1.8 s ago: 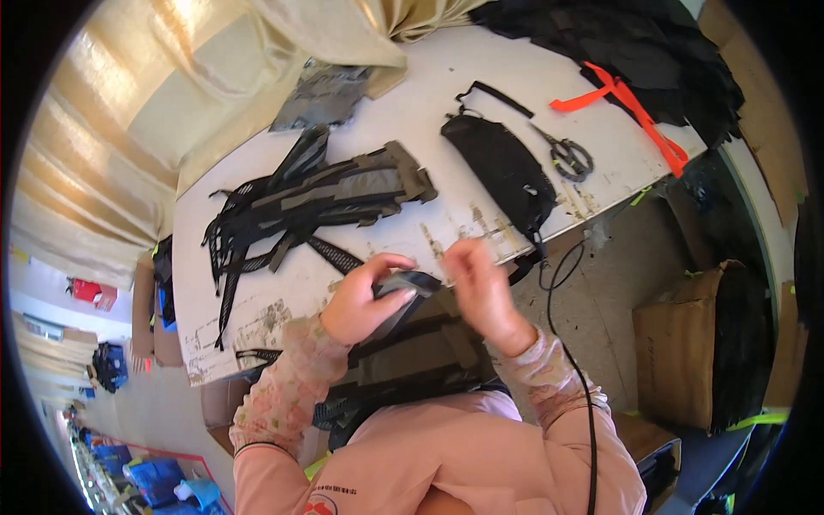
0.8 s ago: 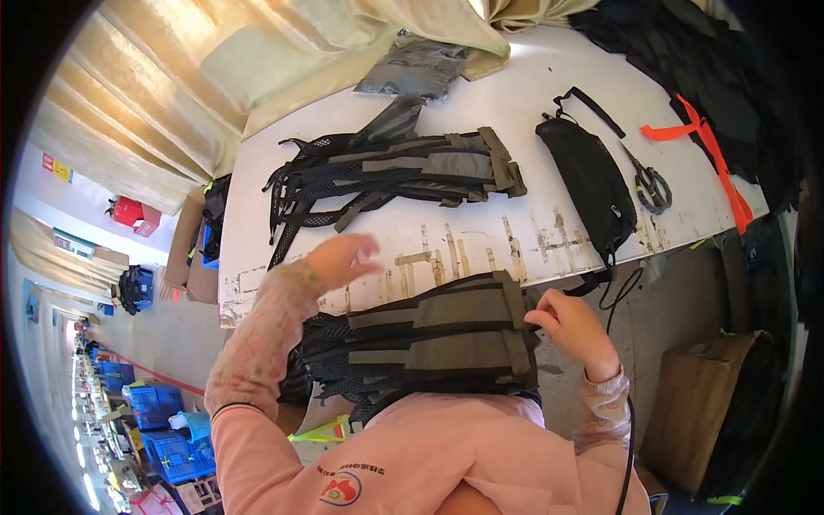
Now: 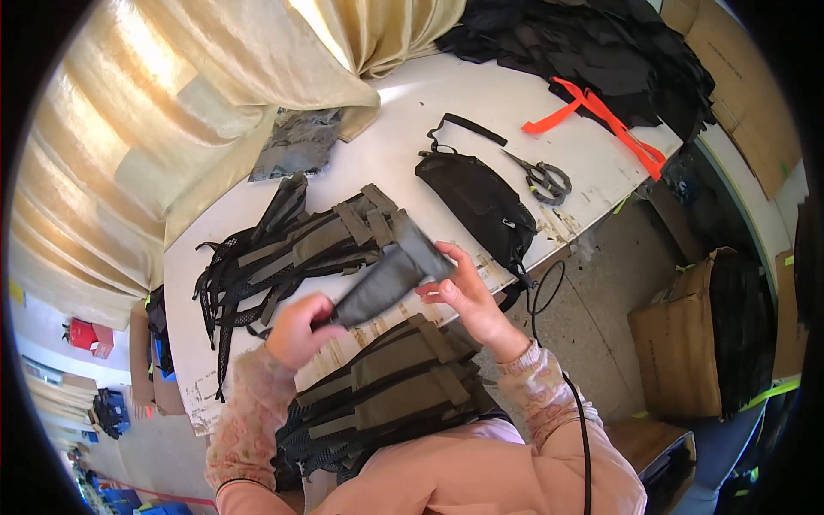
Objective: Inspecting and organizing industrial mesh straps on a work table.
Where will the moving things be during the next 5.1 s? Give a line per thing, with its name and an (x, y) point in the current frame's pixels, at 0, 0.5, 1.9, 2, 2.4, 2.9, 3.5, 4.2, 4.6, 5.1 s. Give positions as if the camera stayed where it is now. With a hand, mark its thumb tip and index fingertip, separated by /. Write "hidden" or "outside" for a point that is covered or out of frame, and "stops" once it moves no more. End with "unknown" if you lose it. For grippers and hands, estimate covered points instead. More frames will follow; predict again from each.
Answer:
black mesh strap with olive fabric end: (348, 312) (371, 340) (367, 359) (367, 360) (358, 358) (362, 357) (345, 368) hidden hidden hidden
black mesh strap with olive fabric end: hidden hidden hidden hidden hidden (294, 252) (294, 252) (307, 252) (351, 299) (383, 327)
left hand: (342, 334)/(327, 316) (380, 321)/(376, 320) (369, 338)/(376, 329) (366, 335)/(374, 324) (382, 337)/(377, 334) (341, 395)/(337, 374) (291, 288)/(280, 269) (323, 266)/(311, 252) (361, 309)/(355, 293) (396, 305)/(389, 300)
right hand: (437, 286)/(438, 262) (390, 333)/(399, 305) (403, 365)/(387, 360) (400, 365)/(386, 360) (421, 306)/(422, 297) (453, 304)/(457, 311) (440, 355)/(452, 337) (449, 306)/(451, 294) (397, 286)/(408, 239) (385, 320)/(381, 288)

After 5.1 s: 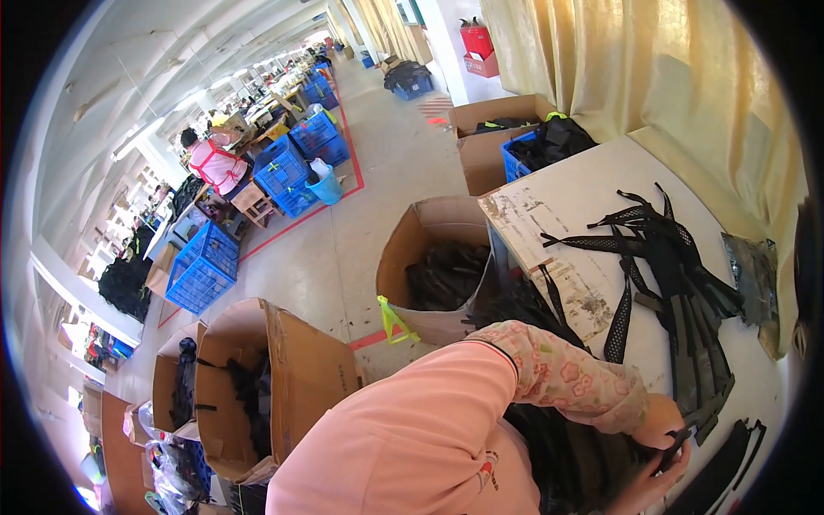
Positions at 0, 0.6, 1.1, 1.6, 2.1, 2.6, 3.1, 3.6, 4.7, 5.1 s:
black mesh strap with olive fabric end: (654, 440) (644, 448) (642, 454) (649, 440) (645, 444) (639, 450) (583, 424) (587, 440) hidden hidden
black mesh strap with olive fabric end: hidden hidden hidden hidden hidden hidden (684, 351) (677, 370) (639, 444) (642, 457)
left hand: (666, 446)/(667, 436) (641, 473)/(650, 456) (651, 470)/(662, 458) (675, 447)/(684, 445) (665, 455)/(668, 443) (651, 474)/(652, 454) (575, 365)/(578, 344) (679, 400)/(694, 390) (648, 459)/(652, 453) (639, 474)/(645, 466)
right hand: (668, 449)/(693, 444) (669, 453)/(672, 451) (664, 464)/(668, 455) (657, 476)/(670, 454) (678, 468)/(675, 469) (684, 463)/(680, 460) (646, 490)/(644, 493) (651, 481)/(657, 481) (667, 457)/(670, 449) (679, 468)/(669, 477)

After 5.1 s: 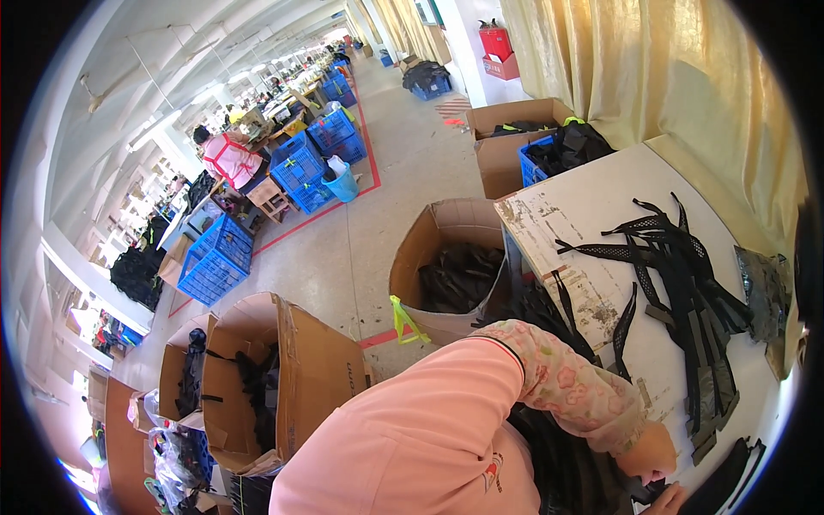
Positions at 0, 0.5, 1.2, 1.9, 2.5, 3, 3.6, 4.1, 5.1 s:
black mesh strap with olive fabric end: (644, 470) (651, 463) (652, 457) (648, 456) (642, 459) (653, 435) (634, 410) (607, 411) hidden
black mesh strap with olive fabric end: hidden hidden hidden hidden hidden hidden hidden (699, 363) (694, 343)
left hand: (639, 487)/(646, 479) (662, 476)/(670, 471) (671, 479)/(672, 486) (673, 472)/(672, 463) (663, 478)/(663, 462) (627, 437)/(643, 420) (613, 360)/(612, 344) (553, 462)/(612, 436) (682, 348)/(693, 335)
right hand: (678, 483)/(668, 492) (681, 485)/(669, 481) (672, 476)/(676, 475) (679, 482)/(673, 484) (666, 476)/(670, 476) (682, 500)/(680, 505) (668, 514)/outside (660, 491)/(677, 481) (624, 464)/(644, 443)

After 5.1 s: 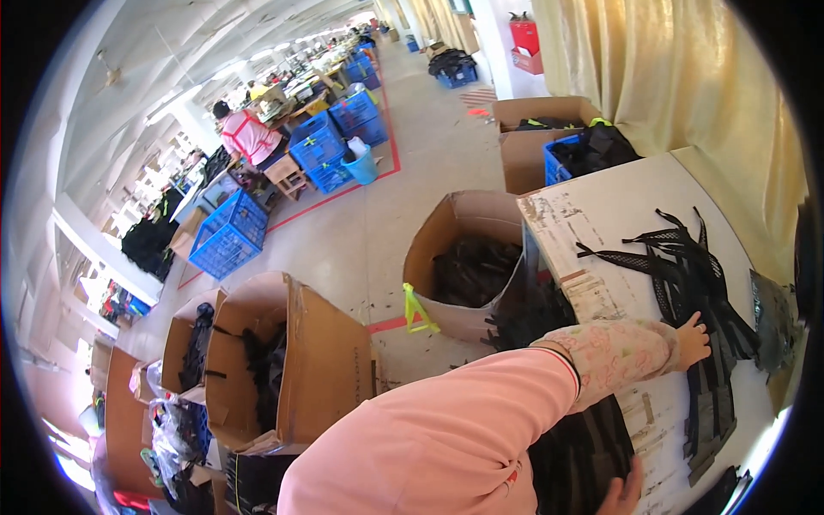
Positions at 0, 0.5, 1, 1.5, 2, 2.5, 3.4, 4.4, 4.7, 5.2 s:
black mesh strap with olive fabric end: (703, 367) (690, 414) (693, 418) (689, 424) (681, 433) (649, 486) (635, 470) (642, 485) (647, 478) (654, 472)
left hand: (691, 369)/(702, 358) (672, 413)/(682, 404) (677, 404)/(686, 390) (671, 407)/(680, 394) (644, 423)/(673, 398) (630, 495)/(660, 481) (646, 485)/(659, 464) (648, 493)/(656, 483) (668, 476)/(668, 480) (658, 488)/(668, 476)
right hand: (622, 480)/(643, 461) (690, 491)/(698, 484) (678, 492)/(685, 486) (691, 491)/(694, 473) (668, 502)/(680, 494) (672, 486)/(683, 481) (667, 477)/(672, 469) (664, 502)/(663, 493) (641, 506)/(650, 490) outside

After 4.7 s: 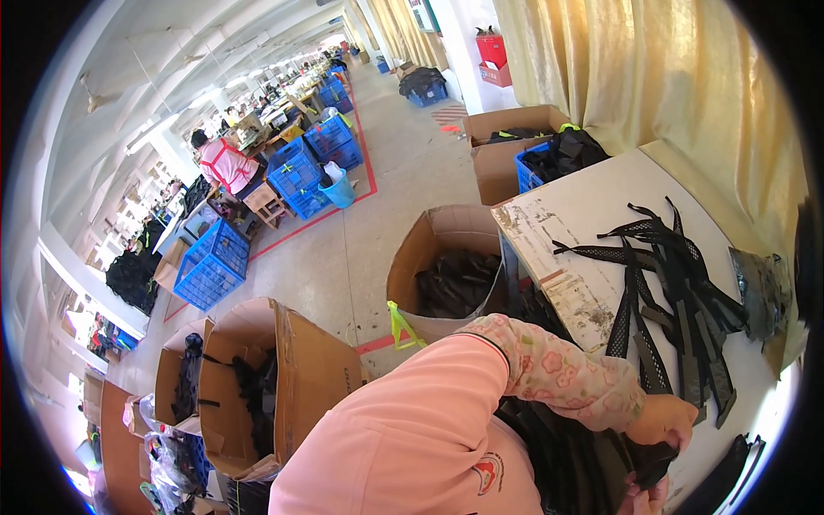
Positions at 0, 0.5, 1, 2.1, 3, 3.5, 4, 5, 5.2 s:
black mesh strap with olive fabric end: (648, 456) (655, 448) (667, 431) (679, 456) (656, 470) (657, 466) (666, 468) (665, 459) (671, 460)
left hand: (671, 452)/(672, 455) (663, 464)/(672, 452) (640, 451)/(649, 438) (658, 446)/(664, 438) (633, 469)/(638, 463) (644, 457)/(651, 451) (657, 445)/(663, 449) (661, 460)/(657, 456) (629, 459)/(631, 450)
right hand: (649, 486)/(656, 468) (683, 493)/(689, 487) (660, 461)/(659, 464) (666, 474)/(688, 479) (660, 466)/(659, 470) (654, 459)/(646, 460) (649, 469)/(651, 459) (668, 473)/(670, 470) (673, 490)/(666, 497)

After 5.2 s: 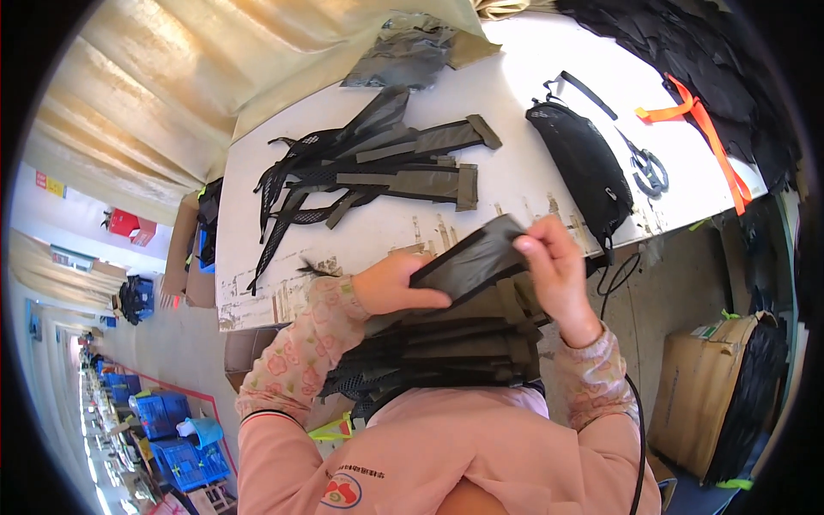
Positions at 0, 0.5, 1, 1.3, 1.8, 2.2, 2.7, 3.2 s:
black mesh strap with olive fabric end: (440, 276) (387, 336) (387, 336) hidden hidden hidden hidden hidden
black mesh strap with olive fabric end: (389, 182) (389, 182) (426, 184) (478, 251) (466, 281) (476, 288) (480, 278) (466, 268)
left hand: (448, 301)/(448, 288) (430, 227)/(428, 209) (462, 181)/(459, 169) (511, 221)/(507, 209) (511, 237)/(504, 230) (526, 279)/(515, 268) (517, 246)/(516, 235) (499, 222)/(507, 216)
right hand: (520, 241)/(528, 249) (520, 301)/(526, 297) (516, 285)/(524, 275) (500, 240)/(523, 204) (501, 234)/(501, 220) (530, 216)/(536, 230) (534, 219)/(525, 229) (536, 245)/(525, 219)

